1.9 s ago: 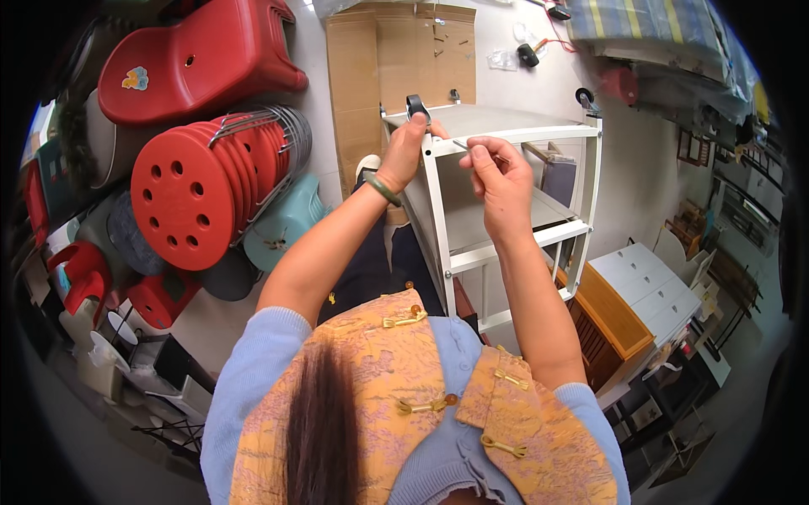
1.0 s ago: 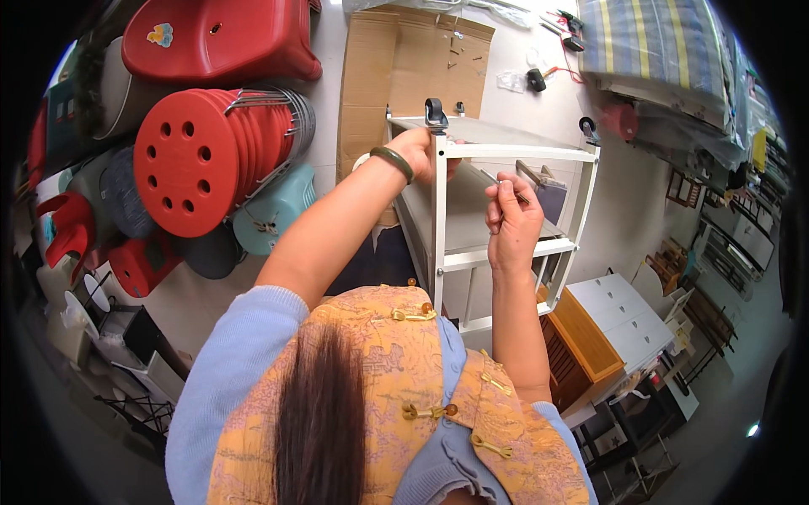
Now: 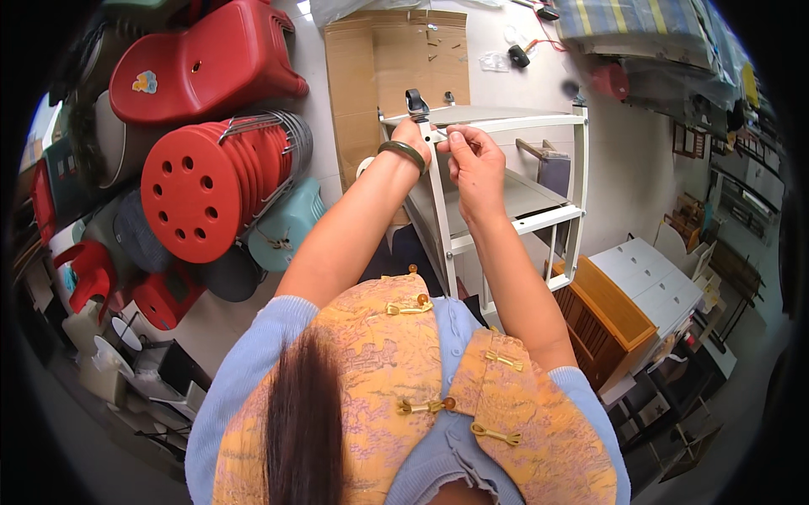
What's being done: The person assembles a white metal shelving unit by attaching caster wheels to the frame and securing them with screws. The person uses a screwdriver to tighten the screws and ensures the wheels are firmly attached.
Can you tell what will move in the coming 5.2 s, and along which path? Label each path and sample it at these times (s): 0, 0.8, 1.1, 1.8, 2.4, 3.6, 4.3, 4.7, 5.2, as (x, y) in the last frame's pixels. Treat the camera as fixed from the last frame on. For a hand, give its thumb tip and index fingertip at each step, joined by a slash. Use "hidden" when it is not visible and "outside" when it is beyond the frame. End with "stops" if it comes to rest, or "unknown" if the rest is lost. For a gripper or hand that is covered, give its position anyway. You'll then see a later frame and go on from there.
white metal shelving cart with caster wheels: (499, 189) (506, 191) (506, 189) (505, 197) (519, 188) (507, 177) (477, 171) (474, 166) (474, 162)
long metal screw: (441, 130) (457, 136) (478, 156) (459, 170) (453, 170) (435, 162) (440, 172) (442, 170) (448, 172)
left hand: (418, 117)/(425, 121) (421, 130)/(427, 133) (415, 159)/(413, 143) (431, 167)/(442, 150) (430, 162)/(433, 148) (433, 170)/(436, 150) (441, 176)/(442, 155) stops
right hand: (453, 132)/(447, 130) (467, 134)/(461, 134) (488, 159)/(484, 157) (466, 175)/(463, 170) (461, 176)/(457, 172) (443, 164)/(439, 159) (445, 168)/(447, 169) (447, 167)/(447, 168) (438, 184)/(459, 170)

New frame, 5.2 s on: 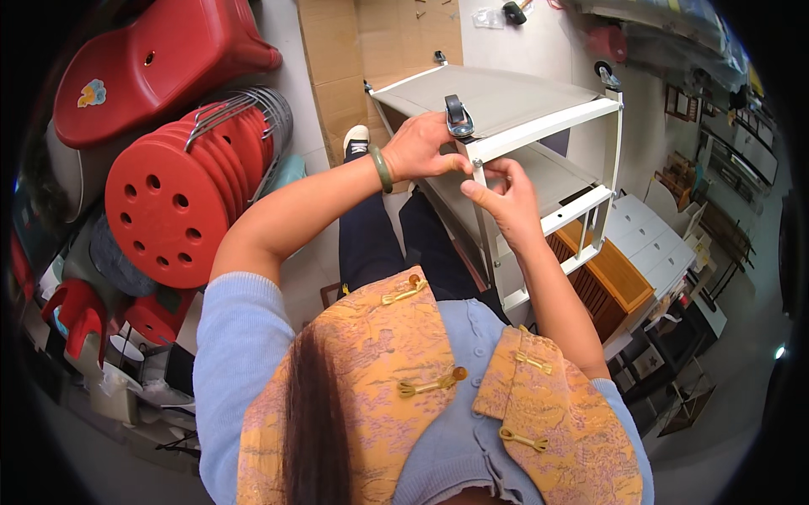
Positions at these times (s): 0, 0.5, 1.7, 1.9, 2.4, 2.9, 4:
white metal shelving cart with caster wheels: (506, 151) (520, 141) (467, 153) (465, 155) (469, 153) (477, 145) (508, 132)
long metal screw: (478, 164) (467, 170) (480, 165) (481, 166) (479, 164) hidden (469, 180)
left hand: (468, 170)/(469, 139) (462, 175)/(458, 147) (475, 173)/(467, 143) (477, 174)/(471, 142) (478, 174)/(470, 139) (467, 182)/(480, 145) (461, 170)/(462, 155)
right hand: (469, 181)/(487, 160) (458, 184)/(466, 140) (480, 167)/(488, 164) (482, 167)/(493, 170) (480, 164)/(493, 170) (471, 172)/(486, 172) (461, 193)/(477, 174)

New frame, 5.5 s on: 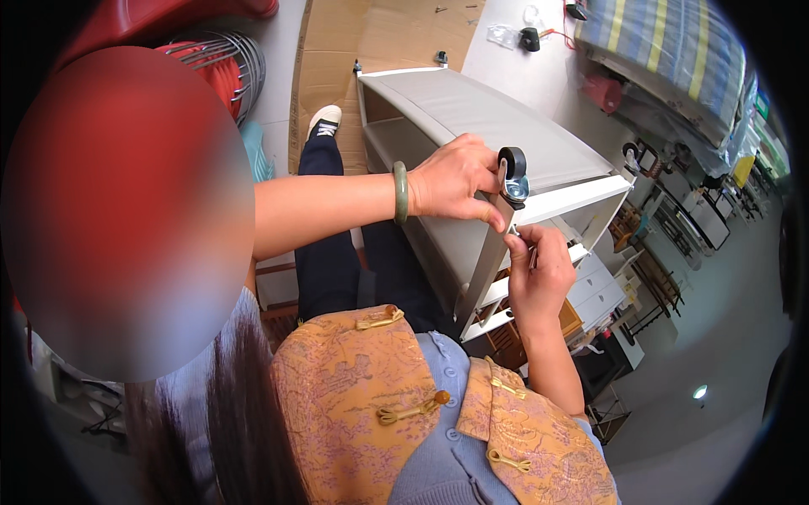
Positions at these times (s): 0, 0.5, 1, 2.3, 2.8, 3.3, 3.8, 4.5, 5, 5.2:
white metal shelving cart with caster wheels: (493, 189) (492, 181) (495, 182) (491, 184) (497, 180) (488, 188) (487, 193) (536, 214) (552, 218) (553, 221)
left hand: (497, 230)/(495, 198) (496, 232)/(494, 200) (494, 232)/(490, 200) (493, 233)/(494, 201) (488, 232)/(490, 202) (460, 209)/(456, 193) (503, 175)/(518, 181) (483, 166)/(495, 174) (465, 151)/(481, 167) (468, 149)/(482, 168)
right hand: (514, 232)/(527, 232) (514, 231)/(525, 231) (513, 226)/(525, 242) (505, 235)/(522, 231) (492, 244)/(522, 219) (492, 246)/(532, 224) (492, 241)/(527, 212) (487, 237)/(517, 201) stops

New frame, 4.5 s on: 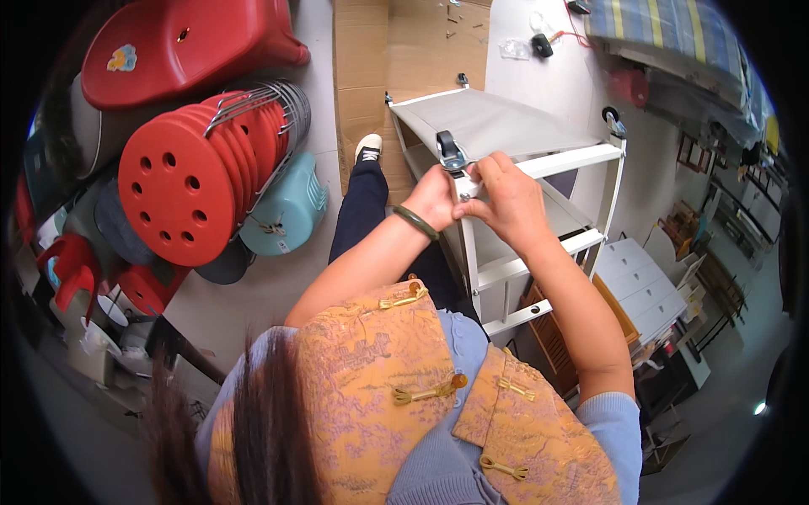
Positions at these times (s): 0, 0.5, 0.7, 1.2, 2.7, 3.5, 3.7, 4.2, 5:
white metal shelving cart with caster wheels: (512, 189) (534, 193) (536, 195) (543, 212) (524, 210) (521, 207) (523, 208) (525, 205) (518, 208)
long metal screw: (464, 197) (464, 197) (464, 197) (472, 193) (462, 221) (465, 220) (464, 217) (460, 222) (458, 230)
left hand: (464, 158)/(472, 162) (448, 149)/(460, 158) (448, 146)/(459, 158) (451, 134)/(456, 151) (446, 157)/(450, 172) (447, 165)/(454, 179) (445, 163)/(450, 179) (446, 164)/(445, 178) (438, 171)/(441, 180)
right hand: (460, 211)/(480, 176) (460, 207)/(477, 174) (464, 207)/(481, 174) (465, 198)/(474, 184) (466, 223)/(472, 218) (458, 218)/(469, 210) (452, 217)/(463, 204) (450, 218)/(464, 206) (455, 233)/(466, 230)

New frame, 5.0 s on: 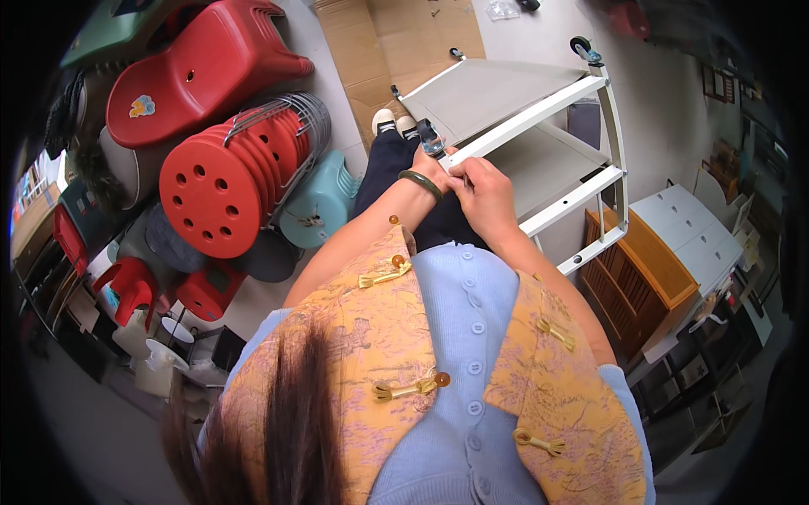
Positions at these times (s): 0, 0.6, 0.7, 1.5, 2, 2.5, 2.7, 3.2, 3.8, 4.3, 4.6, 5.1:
white metal shelving cart with caster wheels: (525, 151) (527, 153) (528, 151) (533, 151) (528, 133) (520, 131) (518, 133) (517, 130) (517, 128) stops
long metal screw: (450, 174) (452, 175) (452, 175) (450, 179) (438, 171) (437, 172) (437, 173) (434, 172) (429, 175) (429, 175) (428, 175) (430, 166)
left hand: (438, 133)/(443, 141) (433, 136)/(438, 146) (434, 136)/(437, 146) (436, 139)/(438, 150) (431, 139)/(448, 144) (429, 141)/(442, 149) (425, 142)/(438, 149) (426, 146)/(435, 155) (425, 143)/(433, 151) (427, 144)/(433, 160) (414, 170)/(420, 170) (430, 178)/(424, 170)
right hand: (451, 179)/(459, 174) (444, 183)/(460, 183) (443, 183)/(461, 184) (431, 188)/(446, 157) (423, 179)/(453, 156) (428, 182)/(443, 157) (430, 185)/(436, 158) (429, 184)/(434, 160) (446, 163)/(436, 167) (428, 153)/(428, 173) (428, 151)/(428, 165) (426, 151)/(429, 161)

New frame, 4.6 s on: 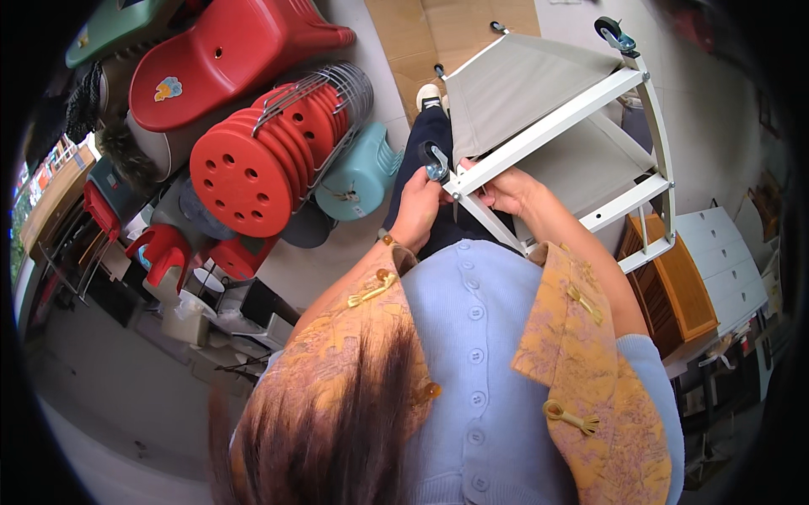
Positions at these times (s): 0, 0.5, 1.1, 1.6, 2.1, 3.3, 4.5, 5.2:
long metal screw: (455, 196) (455, 195) (454, 201) hidden hidden hidden (453, 213) hidden
left hand: (446, 175)/(452, 175) (460, 193)/(455, 179) (457, 210)/(436, 189) (460, 201)/(452, 194) (456, 202)/(452, 199) (464, 210)/(461, 197) (464, 203)/(453, 197) (459, 193)/(452, 187)

